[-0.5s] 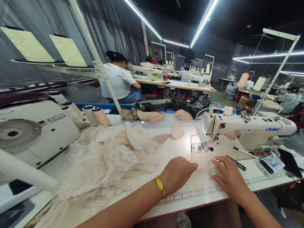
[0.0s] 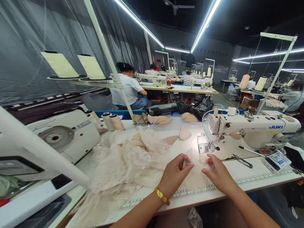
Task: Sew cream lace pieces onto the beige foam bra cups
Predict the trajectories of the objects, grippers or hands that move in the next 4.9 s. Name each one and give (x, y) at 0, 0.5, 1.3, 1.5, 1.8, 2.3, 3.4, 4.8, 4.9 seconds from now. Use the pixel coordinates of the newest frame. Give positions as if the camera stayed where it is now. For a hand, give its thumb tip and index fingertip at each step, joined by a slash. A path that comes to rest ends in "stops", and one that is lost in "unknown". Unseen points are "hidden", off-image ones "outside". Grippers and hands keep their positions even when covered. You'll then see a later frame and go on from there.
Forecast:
cream lace piece: (197, 170) (192, 165) (197, 167) (191, 181) (199, 150) (195, 145) (193, 145) (194, 139) (193, 139)
beige foam bra cup: (185, 134) (184, 133) (193, 162) (185, 180) (200, 152) (203, 155) (204, 152) (203, 147) (202, 147)
left hand: (192, 164)/(188, 166) (191, 139)/(189, 133) (186, 160)/(195, 159) (200, 175)/(205, 152) (190, 150)/(190, 149) (196, 159)/(200, 161) (205, 156)/(204, 159) unknown
right hand: (205, 169)/(207, 157) (201, 152)/(204, 158) (200, 156)/(202, 159) (198, 166)/(199, 169) (210, 149)/(206, 151) (210, 156)/(207, 161) (215, 156)/(207, 159) (216, 153)/(208, 152) (215, 153)/(208, 152)

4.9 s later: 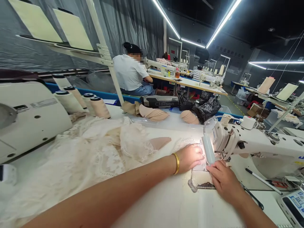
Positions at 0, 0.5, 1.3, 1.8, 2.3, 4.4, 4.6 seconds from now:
cream lace piece: (189, 148) (185, 180) (174, 193) (180, 191) (189, 195) (208, 200) (208, 197)
beige foam bra cup: (199, 161) (191, 186) (192, 195) (197, 194) (202, 191) (208, 178) (207, 177)
left hand: (200, 159)/(203, 159) (190, 195)/(194, 198) (182, 190)/(187, 183) (182, 186)/(183, 194) (197, 183)/(200, 180) (195, 188)/(196, 197) (194, 181)/(194, 189)
right hand: (215, 174)/(205, 171) (197, 186)/(202, 168) (209, 204)/(215, 178) (207, 198)/(216, 172) (207, 200)/(218, 173) unknown

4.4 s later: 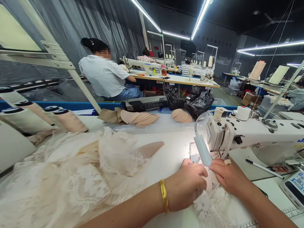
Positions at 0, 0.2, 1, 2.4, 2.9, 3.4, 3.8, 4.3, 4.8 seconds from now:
cream lace piece: (211, 199) (211, 197) (209, 186) (198, 160) (198, 161) (201, 162) (199, 157) stops
beige foam bra cup: (209, 177) (208, 176) (204, 166) (202, 163) (203, 167) (206, 172) (204, 165) stops
left hand: (196, 190)/(199, 199) (194, 183)/(195, 192) (190, 177)/(194, 180) (198, 177)/(199, 175) (195, 200)/(198, 182) (189, 172)/(196, 178) (189, 168)/(199, 172) stops

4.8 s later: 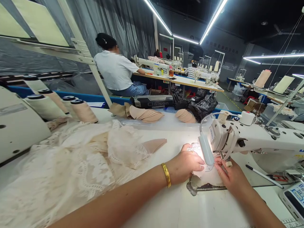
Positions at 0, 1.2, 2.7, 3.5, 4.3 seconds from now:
cream lace piece: (199, 157) (197, 158) (189, 149) stops
cream lace piece: (126, 144) (126, 144) (88, 92) (153, 157) hidden
cream lace piece: hidden hidden hidden (92, 137) (159, 187)
beige foam bra cup: (204, 167) (200, 161) (198, 150) stops
left hand: (189, 169)/(199, 174) (199, 181)/(197, 184) (73, 86)/(90, 91) (97, 111)/(92, 116) (172, 177)/(174, 169)
right hand: (218, 165)/(215, 168) (214, 179)/(210, 184) (212, 173)/(209, 169) (213, 177)/(210, 174) (165, 197)/(171, 176)

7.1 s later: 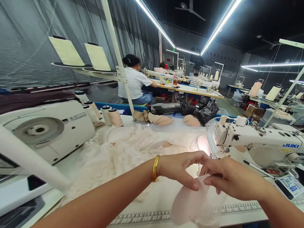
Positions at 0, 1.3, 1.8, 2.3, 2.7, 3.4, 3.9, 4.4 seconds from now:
cream lace piece: (202, 204) (203, 165) (204, 165) (204, 163) (206, 164) (205, 162) (203, 158) (196, 172)
beige foam bra cup: (190, 201) (206, 167) (207, 168) (207, 167) (208, 167) (208, 166) (207, 162) (200, 170)
left hand: (201, 197)/(203, 175) (201, 169)/(198, 175) (204, 169)/(203, 173) unknown
right hand: (207, 179)/(203, 183) (216, 170)/(208, 173) (217, 171)/(209, 174) (215, 170)/(208, 170) (216, 165)/(209, 164) (217, 166)/(210, 166) (217, 164)/(211, 165) (203, 171)/(203, 160)

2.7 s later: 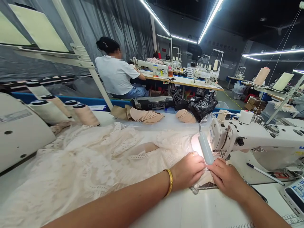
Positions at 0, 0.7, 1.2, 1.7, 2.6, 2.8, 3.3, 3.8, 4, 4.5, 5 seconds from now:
cream lace piece: (202, 170) (201, 167) (199, 162) (187, 188) (179, 203) (180, 202) (181, 197) (184, 193) (195, 194) (202, 204) (205, 202)
beige foam bra cup: (205, 175) (205, 173) (203, 167) (193, 184) (192, 207) (193, 207) (194, 204) (195, 201) (200, 203) (205, 178) (205, 174)
left hand: (203, 169)/(201, 174) (204, 168)/(203, 171) (200, 167)/(201, 165) outside/(197, 219) (183, 195)/(191, 190) (184, 193)/(192, 190) (185, 185)/(190, 189) (190, 184)/(193, 186) (191, 217)/(199, 212) (194, 196)/(189, 199) (194, 191)/(194, 196)
right hand: (214, 172)/(206, 170) (216, 172)/(207, 172) (215, 170)/(208, 170) (197, 186)/(198, 167) (204, 217)/(209, 188) (204, 214)/(209, 187) (204, 213)/(206, 186) (204, 212)/(207, 183) (208, 220)/(213, 180) (215, 171)/(207, 180) unknown

